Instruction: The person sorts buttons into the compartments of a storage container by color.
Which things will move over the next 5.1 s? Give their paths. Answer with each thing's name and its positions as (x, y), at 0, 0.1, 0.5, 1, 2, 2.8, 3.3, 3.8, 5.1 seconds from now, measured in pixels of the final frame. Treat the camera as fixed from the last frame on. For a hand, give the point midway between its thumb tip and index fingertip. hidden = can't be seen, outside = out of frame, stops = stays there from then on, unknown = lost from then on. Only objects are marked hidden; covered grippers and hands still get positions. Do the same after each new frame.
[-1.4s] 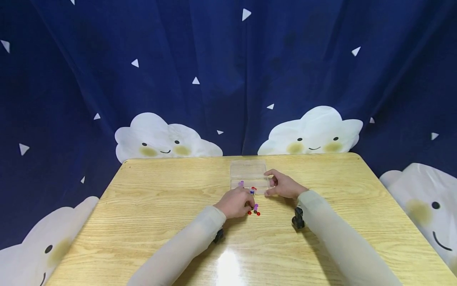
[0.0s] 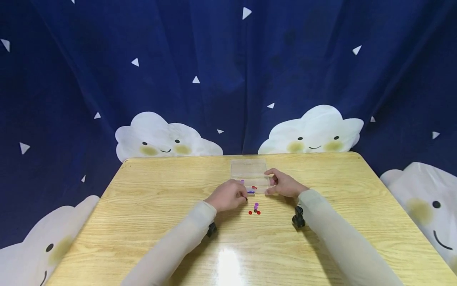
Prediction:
dark brown button: (246, 199) (244, 197) (241, 194) (239, 190) (241, 184) hidden hidden hidden hidden
left hand: (248, 199) (246, 197) (243, 194) (240, 189) (242, 183) (241, 185) (244, 196) (251, 208) (254, 212)

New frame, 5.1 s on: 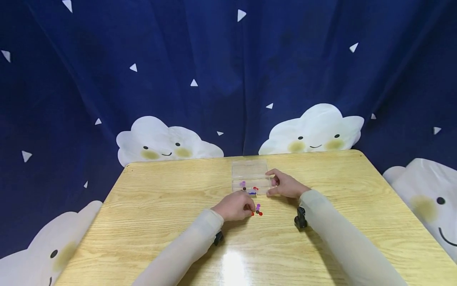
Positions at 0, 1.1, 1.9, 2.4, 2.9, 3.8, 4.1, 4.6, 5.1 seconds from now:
red button: (253, 214) (254, 214) (252, 214) (236, 206) (236, 201) (237, 192) (240, 189) (247, 186) (253, 183)
left hand: (255, 213) (256, 214) (252, 213) (238, 206) (237, 201) (239, 192) (241, 190) (248, 186) (254, 183)

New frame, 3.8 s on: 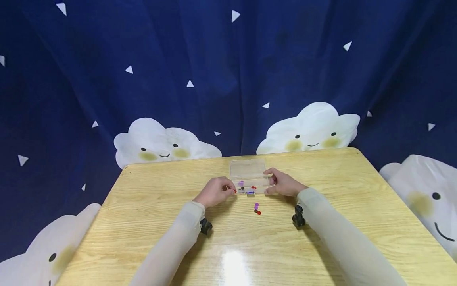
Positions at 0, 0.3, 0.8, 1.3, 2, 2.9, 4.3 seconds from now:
red button: (235, 191) (238, 189) (245, 185) (251, 183) (256, 184) (263, 188) (263, 188)
left hand: (236, 192) (239, 189) (246, 186) (251, 183) (257, 184) (256, 186) (258, 209)

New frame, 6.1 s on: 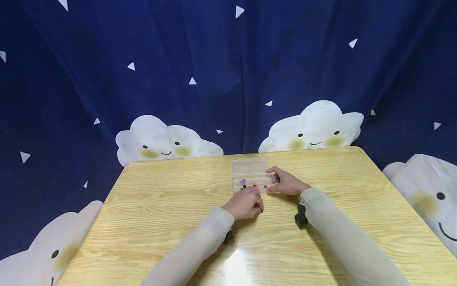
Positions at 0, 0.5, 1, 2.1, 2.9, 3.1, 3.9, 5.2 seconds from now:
red button: (261, 211) (259, 209) (254, 205) (250, 194) (253, 181) (255, 178) (258, 182) (258, 187)
left hand: (263, 211) (260, 207) (255, 204) (252, 194) (254, 181) (255, 178) (259, 181) (255, 200)

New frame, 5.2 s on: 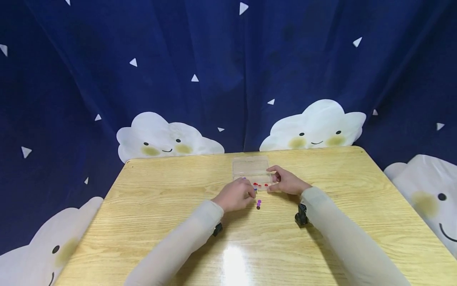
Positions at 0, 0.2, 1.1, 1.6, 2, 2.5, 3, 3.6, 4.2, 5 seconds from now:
dark brown button: (258, 207) (258, 207) (258, 207) (259, 208) (259, 208) (258, 208) (257, 207) (256, 204) (243, 198) (235, 183)
left hand: (256, 199) (257, 201) (260, 207) (262, 208) (262, 208) (260, 207) (259, 205) (257, 203) (244, 197) (237, 182)

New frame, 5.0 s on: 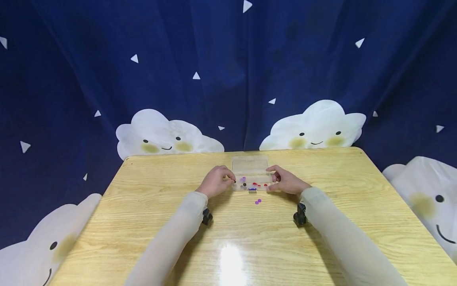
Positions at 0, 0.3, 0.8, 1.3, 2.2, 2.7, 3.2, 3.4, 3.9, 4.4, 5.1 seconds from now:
purple button: (256, 203) (256, 203) (256, 203) (256, 203) (256, 203) (256, 203) (257, 203) (257, 202) (256, 203) (256, 203) (248, 195)
left hand: (237, 181) (239, 180) (244, 181) (245, 182) (255, 199) (257, 203) (258, 203) (259, 203) (258, 202) (258, 205) (248, 195)

